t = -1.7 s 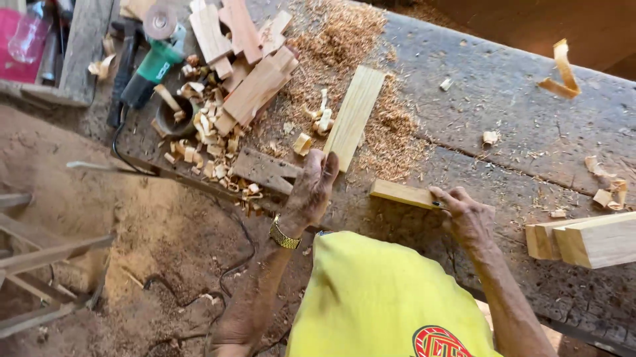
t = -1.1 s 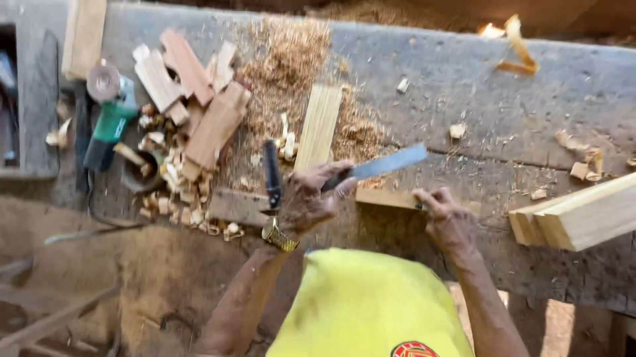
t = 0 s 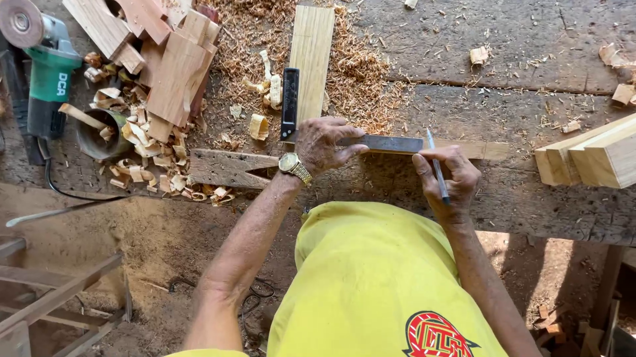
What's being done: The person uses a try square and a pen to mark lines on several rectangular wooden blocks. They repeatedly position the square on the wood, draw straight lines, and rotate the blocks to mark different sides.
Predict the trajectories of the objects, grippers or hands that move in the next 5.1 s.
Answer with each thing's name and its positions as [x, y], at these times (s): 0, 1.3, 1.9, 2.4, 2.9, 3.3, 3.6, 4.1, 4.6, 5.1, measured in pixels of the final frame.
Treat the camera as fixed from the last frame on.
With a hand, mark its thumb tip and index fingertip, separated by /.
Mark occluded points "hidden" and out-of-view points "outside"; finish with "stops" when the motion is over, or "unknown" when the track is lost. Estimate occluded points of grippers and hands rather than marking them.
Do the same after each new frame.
try square with black handle: [343, 142] [339, 142] [340, 139] [366, 117] [411, 121] [392, 108] [388, 98] stops
silver pen: [437, 167] [404, 177] [410, 170] [393, 217] [367, 209] [360, 178] stops
pale rectangular wooden block: [437, 149] [437, 149] [437, 149] [437, 149] [437, 149] [419, 150] stops
left hand: [366, 146]/[362, 136] [361, 147]/[355, 139] [361, 146]/[355, 137] [361, 106]/[370, 106] [351, 188]/[356, 190] [386, 165]/[384, 165] [389, 157]/[387, 161] [389, 157]/[387, 160] [388, 158]/[386, 160] [373, 161]/[370, 161]
right hand: [419, 155]/[423, 156] [384, 160]/[393, 163] [395, 157]/[399, 162] [377, 207]/[372, 184] [403, 201]/[401, 178] [408, 176]/[403, 156] [396, 171]/[381, 143] stops

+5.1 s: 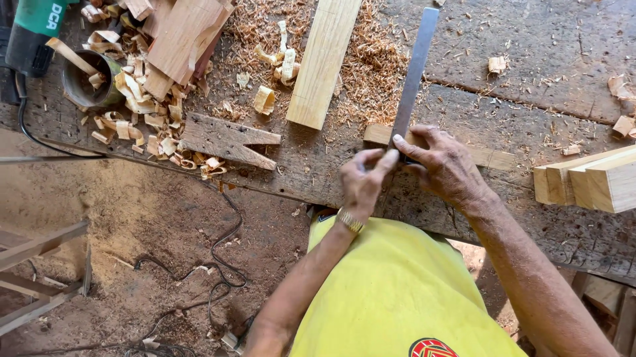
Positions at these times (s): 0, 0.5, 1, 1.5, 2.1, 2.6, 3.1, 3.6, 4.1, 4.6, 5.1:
try square with black handle: [409, 91] [410, 92] [408, 94] [519, 100] [404, 161] [394, 162] [392, 160] [390, 163] [389, 166] [393, 162] [481, 195]
silver pen: [374, 167] [373, 163] [357, 178] [356, 146] [358, 168] [360, 185] [361, 177] [361, 175] [389, 141] [391, 149] [388, 148]
pale rectangular wooden block: [437, 148] [441, 151] [440, 149] [439, 152] [427, 182] [429, 179] [428, 179] [426, 183] [424, 188] [426, 186] [440, 184]
left hand: [387, 154]/[381, 155] [383, 149]/[386, 147] [371, 163]/[373, 167] [383, 155]/[375, 136] [374, 154]/[355, 164] [380, 174]/[374, 186] [380, 169]/[374, 181] [381, 169]/[376, 179] [388, 132]/[397, 140] [396, 141]/[401, 144] [403, 152]/[400, 131]
right hand: [405, 167]/[394, 141] [410, 169]/[395, 144] [411, 167]/[394, 142] [556, 148]/[560, 144] [436, 154]/[453, 129] [412, 149]/[422, 136] [409, 151]/[417, 138] [401, 157]/[417, 137] [400, 158]/[417, 140] [404, 155]/[417, 137] [504, 188]/[525, 184]

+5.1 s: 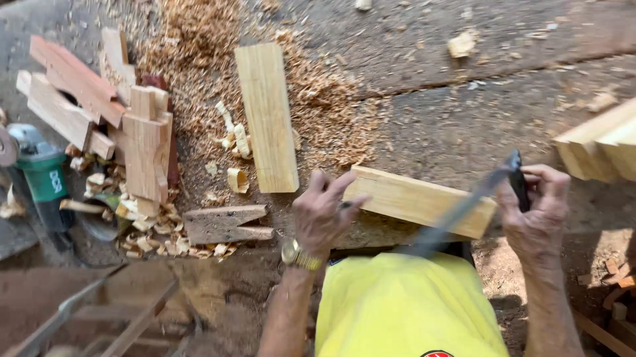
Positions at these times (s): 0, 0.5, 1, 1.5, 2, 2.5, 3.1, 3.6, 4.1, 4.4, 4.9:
try square with black handle: [472, 200] outside outside [535, 204] [495, 175] [484, 180] [482, 181] [531, 218] outside outside outside
silver pen: [345, 205] [403, 246] [469, 293] [556, 281] [470, 234] [460, 234] [462, 234] [485, 249] hidden hidden hidden
pale rectangular wooden block: [419, 201] [419, 201] [419, 201] [406, 199] [398, 194] [395, 196] [396, 199] [397, 197] [402, 196] [395, 198] [246, 156]
left hand: [361, 205]/[352, 181] [486, 313]/[460, 224] [489, 258]/[490, 239] [438, 179]/[438, 149] [440, 180]/[456, 156] [437, 179]/[453, 157] [438, 182]/[454, 160] [442, 184]/[453, 161] [441, 233]/[455, 170] [388, 205]/[397, 201] [257, 198]/[218, 187]
right hand: [495, 186]/[517, 174] [470, 288]/[491, 273] [496, 275]/[473, 273] [540, 256]/[518, 266] [465, 218]/[463, 214] [452, 215]/[457, 216] [453, 216]/[459, 215] [477, 227]/[479, 225] [481, 263]/[481, 271] [522, 308]/[518, 310] [475, 221]/[492, 212]

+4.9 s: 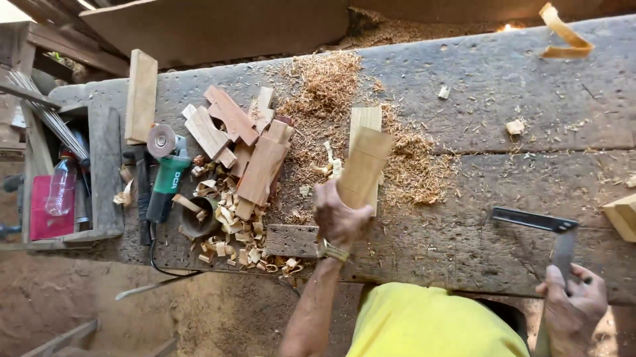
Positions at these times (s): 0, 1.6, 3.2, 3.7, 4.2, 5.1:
try square with black handle: [562, 253] [547, 233] [559, 227] stops
silver pen: hidden [582, 262] hidden hidden hidden [535, 260]
pale rectangular wooden block: [362, 171] [328, 228] [302, 138] [307, 134] [317, 147] [317, 147]
tan wooden block with a knot: hidden hidden hidden [525, 201] [481, 201] [504, 215]
left hand: [369, 196]/[343, 181] [313, 221]/[326, 209] [307, 162]/[291, 132] [308, 149]/[291, 132] [478, 208]/[448, 189] [505, 212]/[486, 182]
right hand: [555, 272]/[572, 267] [549, 251]/[570, 247] unknown

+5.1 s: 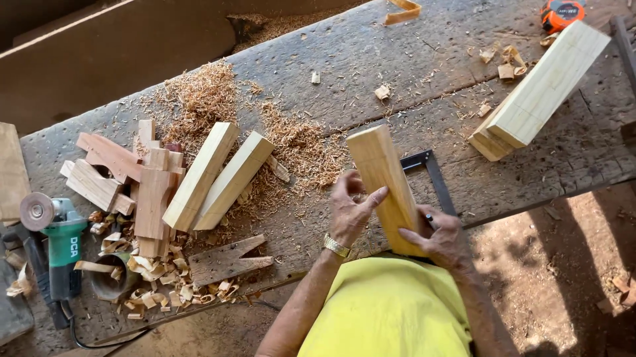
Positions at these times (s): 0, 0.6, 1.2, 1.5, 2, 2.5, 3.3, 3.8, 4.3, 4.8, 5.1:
try square with black handle: [439, 183] [444, 191] [469, 190] [414, 224] [374, 239] [353, 214] stops
silver pen: [429, 219] [469, 232] [507, 245] [468, 279] [452, 257] [439, 240] [430, 241] [426, 239] [426, 238] [426, 236] [423, 234]
tan wooden block with a knot: [389, 190] [370, 208] [377, 202] [374, 214] [374, 214] [359, 221] [355, 220] [354, 220] stops
left hand: [383, 188]/[362, 167] [358, 213]/[356, 193] [377, 215]/[364, 189] [399, 205]/[390, 172] [361, 254]/[377, 241] [369, 215]/[363, 202] [367, 216]/[363, 209] stops
right hand: [400, 236]/[409, 215] [448, 241]/[473, 235] [466, 237]/[460, 234] [427, 278]/[429, 286] [469, 238]/[457, 232] [422, 238]/[420, 231] [411, 226]/[416, 225] [407, 224]/[411, 225] [404, 224]/[410, 225] stops

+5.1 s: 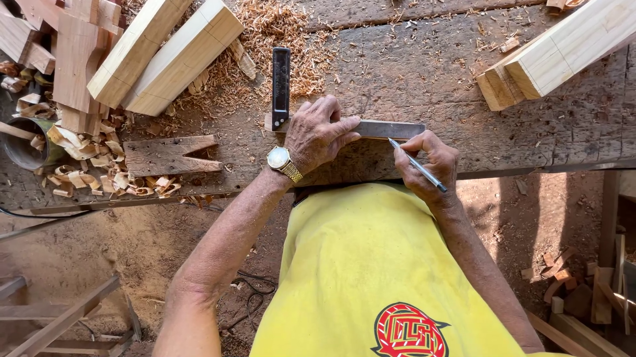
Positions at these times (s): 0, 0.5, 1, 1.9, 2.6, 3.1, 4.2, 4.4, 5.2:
try square with black handle: [341, 127] [341, 126] [340, 125] [412, 71] [411, 71] [409, 70] [401, 84] [366, 78] [311, 122]
silver pen: [417, 165] [417, 165] [445, 158] [426, 152] [425, 148] [459, 170] [481, 193] [411, 176] [455, 113]
tan wooden block with a knot: [339, 130] [339, 129] [339, 128] [368, 111] [365, 111] [360, 115] [356, 115] [361, 115] [391, 114]
left hand: [360, 134]/[357, 122] [360, 133]/[357, 121] [358, 129]/[355, 119] [376, 145]/[413, 122] [370, 139]/[407, 122] [363, 140]/[398, 128] [359, 129]/[390, 123] [360, 138]/[349, 100] [313, 127]/[306, 117]
right hand: [397, 147]/[404, 147] [397, 147]/[402, 146] [419, 141]/[421, 141] [407, 134]/[397, 137] [402, 131]/[396, 132] [487, 166]/[448, 140] [464, 162]/[442, 170] [401, 155]/[385, 150] [421, 109]/[449, 81]

